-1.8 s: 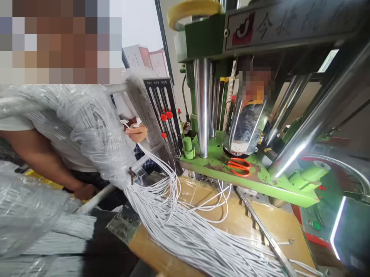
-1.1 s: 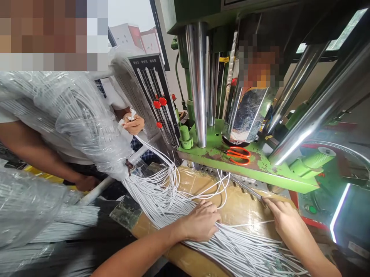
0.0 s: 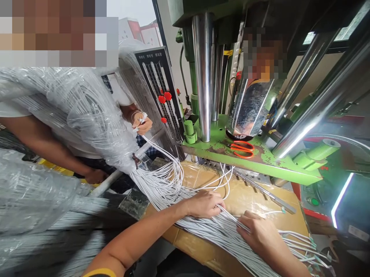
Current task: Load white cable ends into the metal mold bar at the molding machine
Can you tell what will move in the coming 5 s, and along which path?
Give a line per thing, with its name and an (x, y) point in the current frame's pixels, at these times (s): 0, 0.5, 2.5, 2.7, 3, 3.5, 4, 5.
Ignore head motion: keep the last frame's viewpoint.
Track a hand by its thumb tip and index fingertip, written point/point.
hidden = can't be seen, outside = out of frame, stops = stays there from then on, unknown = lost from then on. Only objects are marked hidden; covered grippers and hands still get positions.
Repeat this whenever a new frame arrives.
metal mold bar: (267, 193) (267, 193) hidden hidden (245, 205) (246, 206) (247, 207) hidden
small bunch of white cables: (231, 216) (228, 257) (238, 234) (238, 231) (237, 231) (236, 231) (231, 212) (235, 217)
left hand: (219, 209)/(225, 211) (220, 273)/(218, 275) (236, 235)/(231, 238) (237, 232)/(235, 238) (236, 232)/(237, 240) (237, 232)/(240, 240) (240, 215)/(240, 215) (235, 215)/(245, 218)
right hand: (238, 225)/(241, 230) (248, 261)/(234, 252) unknown

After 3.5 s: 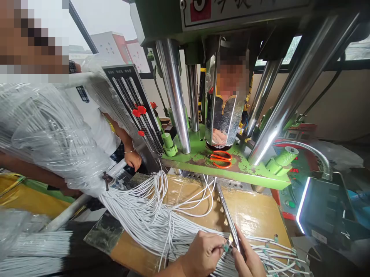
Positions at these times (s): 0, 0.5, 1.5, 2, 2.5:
small bunch of white cables: (221, 249) (214, 227) (219, 232) (211, 223) (221, 223)
left hand: (222, 249)/(225, 258) (223, 229)/(224, 230) (218, 231)/(229, 232) (220, 218)/(222, 215) (224, 218)/(232, 221)

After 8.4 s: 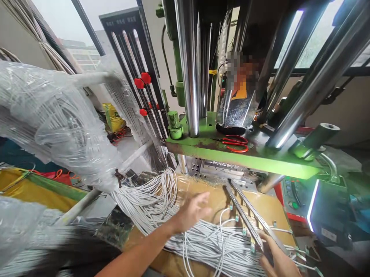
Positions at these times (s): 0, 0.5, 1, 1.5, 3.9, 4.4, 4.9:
metal mold bar: (247, 222) (237, 197) hidden hidden hidden hidden hidden
metal mold bar: (258, 216) (258, 216) (258, 216) (258, 216) (258, 216) (258, 216) (254, 209)
small bunch of white cables: (227, 227) (223, 212) (215, 176) (214, 179) (209, 188) stops
left hand: (210, 207)/(210, 193) (218, 198)/(216, 176) (211, 161)/(211, 159) (213, 163)/(209, 160) unknown
right hand: (261, 252)/(255, 234) (247, 218)/(241, 200) (235, 158)/(237, 153) (233, 164)/(235, 161) unknown

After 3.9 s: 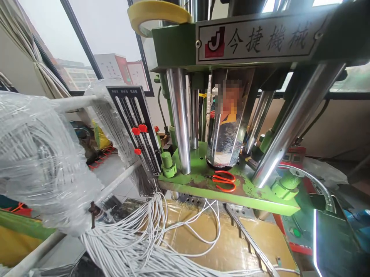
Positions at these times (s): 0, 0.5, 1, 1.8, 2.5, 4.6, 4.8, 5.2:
metal mold bar: (251, 241) (251, 241) (256, 257) (248, 233) (248, 233) (238, 267) stops
small bunch of white cables: hidden hidden hidden (209, 266) outside outside outside outside

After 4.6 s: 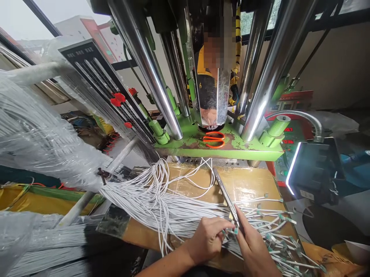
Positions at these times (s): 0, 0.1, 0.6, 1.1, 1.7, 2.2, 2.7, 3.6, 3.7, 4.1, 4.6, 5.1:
small bunch of white cables: (225, 230) (223, 231) (224, 239) (224, 234) (212, 215) (215, 217) (216, 218) (217, 217) (216, 217) (204, 205) (215, 208) (214, 209)
left hand: (219, 230)/(235, 227) (219, 231)/(234, 228) (219, 239)/(233, 236) (223, 233)/(234, 230) (221, 214)/(224, 214) (214, 216)/(226, 216) (213, 217)/(225, 215) (212, 216)/(226, 214) (213, 215)/(227, 213) (215, 193)/(215, 187) (219, 202)/(227, 202) (220, 201)/(227, 201)

